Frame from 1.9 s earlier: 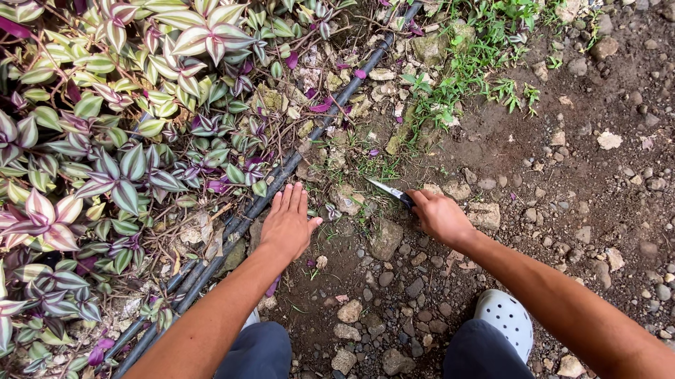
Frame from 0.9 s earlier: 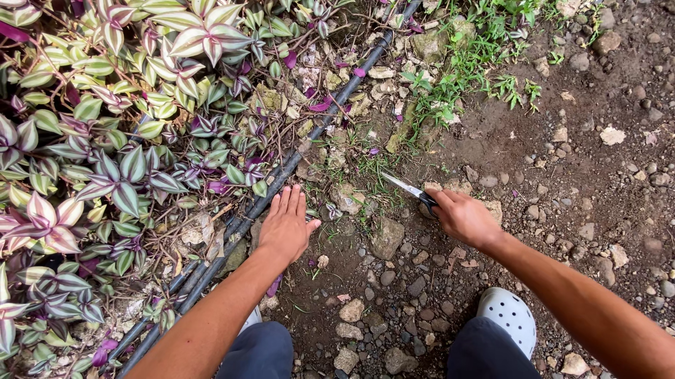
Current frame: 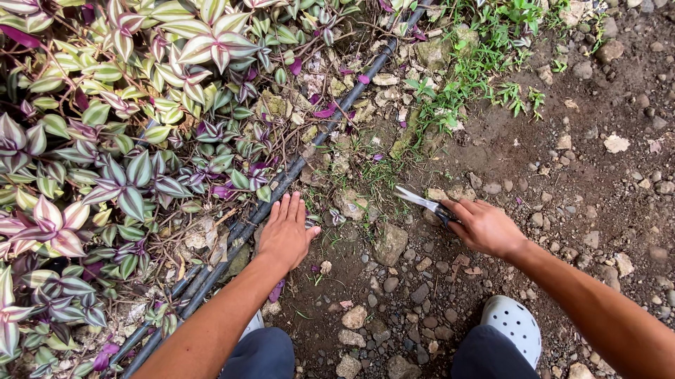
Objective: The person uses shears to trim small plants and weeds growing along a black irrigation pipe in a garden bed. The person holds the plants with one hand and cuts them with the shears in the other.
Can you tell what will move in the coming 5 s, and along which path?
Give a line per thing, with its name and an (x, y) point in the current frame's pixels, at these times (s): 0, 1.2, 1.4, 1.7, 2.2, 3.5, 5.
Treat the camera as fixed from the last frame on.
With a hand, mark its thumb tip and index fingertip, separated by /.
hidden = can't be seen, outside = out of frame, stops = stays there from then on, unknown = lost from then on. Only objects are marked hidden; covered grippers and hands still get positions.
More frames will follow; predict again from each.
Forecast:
black-handled garden shears: (430, 205) (427, 204) (412, 215) (413, 202) (413, 202) (368, 201) (390, 201)
left hand: (316, 226)/(300, 200) (310, 231)/(292, 202) (310, 229)/(293, 200) (331, 225)/(314, 196) (328, 226)/(311, 197) (308, 231)/(290, 204) (306, 232)/(289, 205)
right hand: (449, 222)/(445, 199) (447, 220)/(444, 202) (430, 229)/(425, 206) (430, 217)/(424, 198) (431, 220)/(428, 200) (382, 219)/(381, 190) (401, 223)/(410, 196)

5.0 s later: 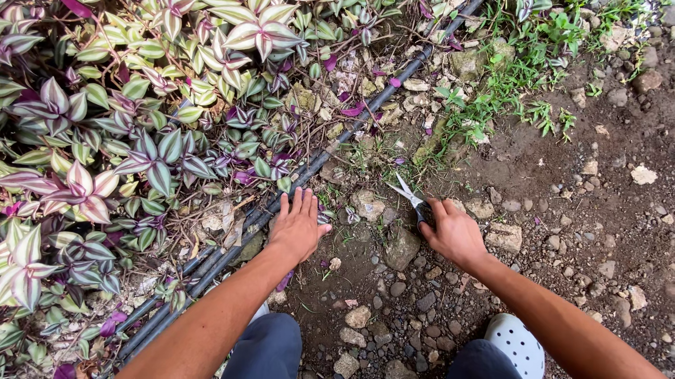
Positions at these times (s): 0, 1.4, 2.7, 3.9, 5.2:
black-handled garden shears: (415, 201) (419, 199) (361, 236) (366, 279) (221, 334)
left hand: (329, 224)/(314, 196) (326, 227)/(311, 198) (276, 238)/(259, 207) (152, 275)/(114, 217) outside/(92, 356)
right hand: (424, 225)/(435, 199) (428, 219)/(436, 200) (369, 259)/(372, 244) (371, 296)/(372, 289) (226, 340)/(226, 332)

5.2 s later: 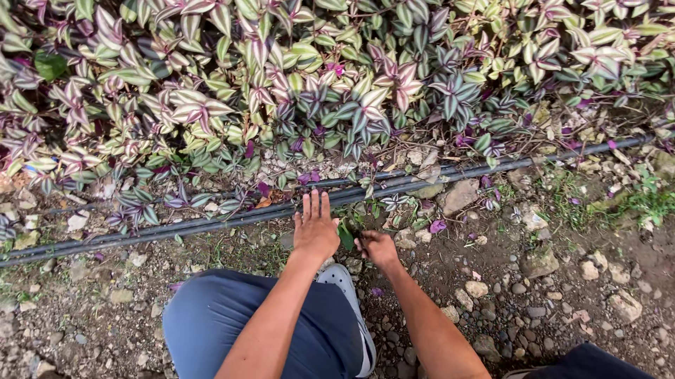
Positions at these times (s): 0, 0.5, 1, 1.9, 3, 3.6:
black-handled garden shears: (356, 235) (380, 237) (381, 239) (379, 241) (354, 258) (342, 249)
left hand: (336, 221)/(322, 192) (336, 219)/(322, 194) (338, 222)/(326, 196) (340, 221)/(327, 197) (331, 220)/(317, 197) (319, 219)/(303, 198)
right hand: (361, 240)/(358, 236) (380, 254)/(392, 240) (389, 253)/(388, 243) (383, 262)/(390, 248) (359, 263)/(353, 261) (350, 257)/(343, 249)

